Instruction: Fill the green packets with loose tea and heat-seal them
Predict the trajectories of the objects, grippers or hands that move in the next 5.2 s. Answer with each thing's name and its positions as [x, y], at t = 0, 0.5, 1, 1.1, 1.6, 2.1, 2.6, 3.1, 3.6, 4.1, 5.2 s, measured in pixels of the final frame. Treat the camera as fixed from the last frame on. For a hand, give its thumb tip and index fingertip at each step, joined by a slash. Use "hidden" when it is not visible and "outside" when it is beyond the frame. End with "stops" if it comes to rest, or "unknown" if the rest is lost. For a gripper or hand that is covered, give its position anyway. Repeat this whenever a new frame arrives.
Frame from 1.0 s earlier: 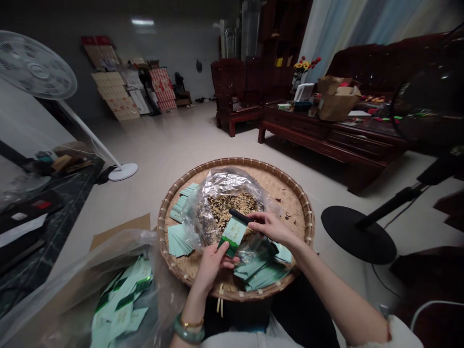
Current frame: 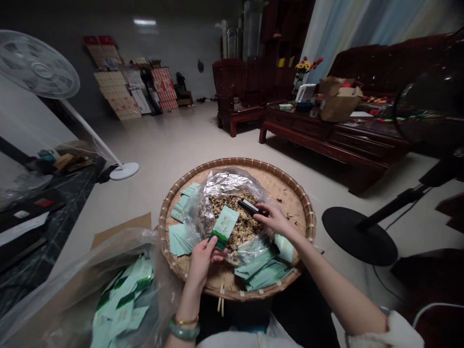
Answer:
green tea packet: [223, 227] [237, 240] [153, 238] [134, 260] hidden hidden hidden hidden hidden hidden hidden
green tea packet: hidden hidden hidden hidden [245, 275] [246, 271] [245, 268] [242, 251] [243, 257] [239, 244] [230, 248]
left hand: [221, 237]/[222, 243] [233, 244]/[234, 254] [183, 240]/[187, 233] [184, 240]/[184, 230] [244, 281]/[244, 276] [241, 270]/[244, 277] [238, 266]/[239, 269] [238, 251]/[241, 247] [239, 252]/[243, 249] [226, 246]/[225, 243] [229, 253]/[229, 240]
right hand: [254, 216]/[253, 208] [237, 214]/[244, 223] [238, 241]/[242, 245] [240, 266]/[244, 262] [251, 279]/[246, 272] [250, 268]/[246, 271] [247, 260]/[244, 266] [247, 243]/[241, 225] [248, 246]/[242, 241] [245, 245]/[248, 253] [247, 229]/[239, 241]

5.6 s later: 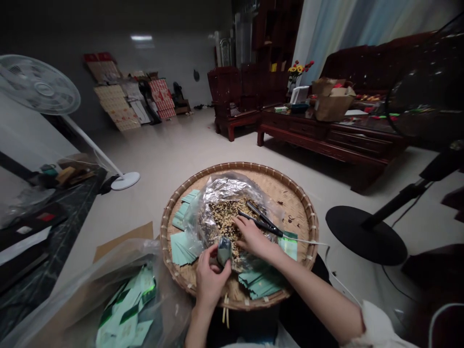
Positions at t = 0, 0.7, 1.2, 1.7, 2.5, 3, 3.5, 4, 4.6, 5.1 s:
green tea packet: [224, 252] [221, 251] [227, 235] [227, 235] [217, 236] [218, 237] [221, 236] [230, 239] [228, 239] [233, 243]
left hand: [226, 259]/[217, 246] [225, 259]/[217, 246] [227, 241]/[223, 229] [229, 240]/[224, 229] [221, 241]/[212, 231] [221, 243]/[215, 232] [224, 242]/[218, 229] [228, 252]/[228, 249] [229, 254]/[226, 248] [232, 258]/[229, 250]
right hand: [239, 242]/[229, 219] [233, 232]/[227, 229] [239, 224]/[229, 222] [242, 222]/[228, 224] [236, 235]/[233, 231] [239, 226]/[235, 226] [224, 223]/[224, 221] [235, 229]/[237, 232] [228, 227]/[239, 231] [226, 222]/[240, 230]

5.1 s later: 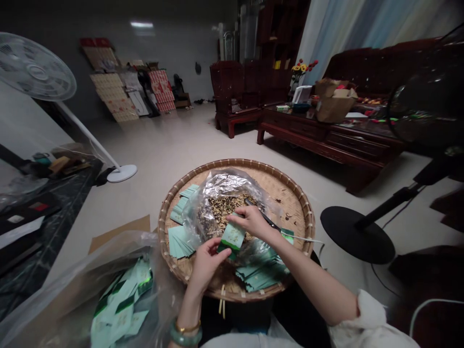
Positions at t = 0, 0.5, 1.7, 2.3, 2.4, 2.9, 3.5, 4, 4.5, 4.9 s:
black handheld heat sealer: [268, 220] hidden [254, 227] [257, 220] [260, 219] [254, 223] [253, 222] [259, 211] [260, 219] [260, 219]
green tea packet: [233, 238] [239, 238] [237, 243] [234, 236] [232, 235] [233, 236] [233, 237] [229, 234] [239, 244] [119, 299]
left hand: [232, 252]/[229, 244] [229, 245]/[224, 230] [243, 245]/[243, 246] [233, 249]/[233, 251] [232, 248]/[232, 250] [234, 247]/[234, 250] [234, 247]/[234, 250] [231, 246]/[229, 249] [239, 254]/[238, 258] [190, 242]/[187, 231]
right hand: [227, 217]/[240, 225] [232, 214]/[243, 226] [246, 231]/[240, 225] [248, 221]/[243, 217] [250, 221]/[244, 215] [246, 227]/[242, 221] [245, 225]/[243, 220] [251, 215]/[251, 206] [235, 217]/[245, 227] [245, 276]/[246, 267]

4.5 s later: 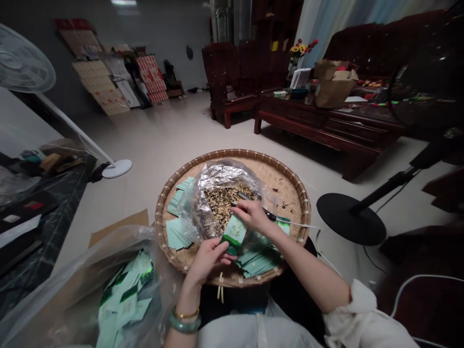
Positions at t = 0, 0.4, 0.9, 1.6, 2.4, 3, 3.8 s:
green tea packet: [234, 234] [116, 294] stops
green tea packet: hidden hidden hidden hidden [246, 256] [242, 256] [238, 247]
left hand: [234, 244]/[234, 248] [184, 235]/[181, 224] [239, 262]/[244, 255] [240, 252]/[244, 253] [244, 256]/[247, 260] [240, 250]/[242, 253] [243, 254]/[239, 257]
right hand: [230, 208]/[240, 217] [241, 264]/[242, 255] [248, 256]/[246, 261] [245, 258]/[244, 251] [248, 262]/[247, 255] [248, 264]/[239, 264] [250, 251]/[246, 258]

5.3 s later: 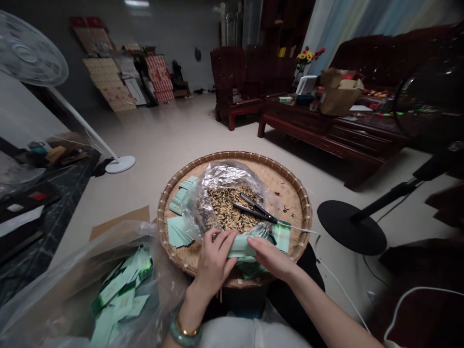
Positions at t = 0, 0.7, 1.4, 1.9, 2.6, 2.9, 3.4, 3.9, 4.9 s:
green tea packet: [242, 246] [240, 245] [232, 237] [224, 238] [216, 237] [216, 236] [215, 232] [222, 220] [221, 224]
left hand: [234, 253]/[239, 231] [234, 249]/[240, 234] [231, 245]/[228, 226] [224, 244]/[221, 227] [218, 245]/[208, 227] [218, 244]/[207, 226] [218, 239]/[207, 221] [224, 225]/[213, 204] [224, 227]/[213, 209]
right hand: [247, 238]/[235, 247] [247, 255]/[248, 250] [236, 232]/[239, 242] [241, 216]/[232, 224] [226, 230]/[218, 218] [227, 224]/[221, 219] [231, 217]/[225, 212] [234, 202]/[228, 196] [233, 203]/[226, 202]

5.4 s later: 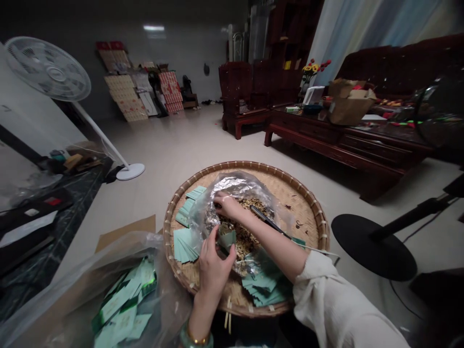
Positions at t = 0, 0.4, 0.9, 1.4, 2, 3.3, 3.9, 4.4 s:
green tea packet: [226, 241] [226, 239] [225, 242] [224, 243] [232, 241] [232, 248] [246, 243] [235, 251]
left hand: [230, 245]/[217, 225] [229, 243]/[218, 224] [228, 247]/[216, 227] [227, 247]/[215, 228] [235, 246]/[223, 223] [239, 249]/[224, 225] [244, 258]/[242, 255] [242, 251]/[241, 247]
right hand: [216, 209]/[211, 204] [236, 213]/[233, 212] [238, 224]/[230, 220] [241, 224]/[235, 224] [232, 226]/[231, 222] [232, 248]/[236, 248] [254, 232]/[253, 234] [247, 229]/[242, 226]

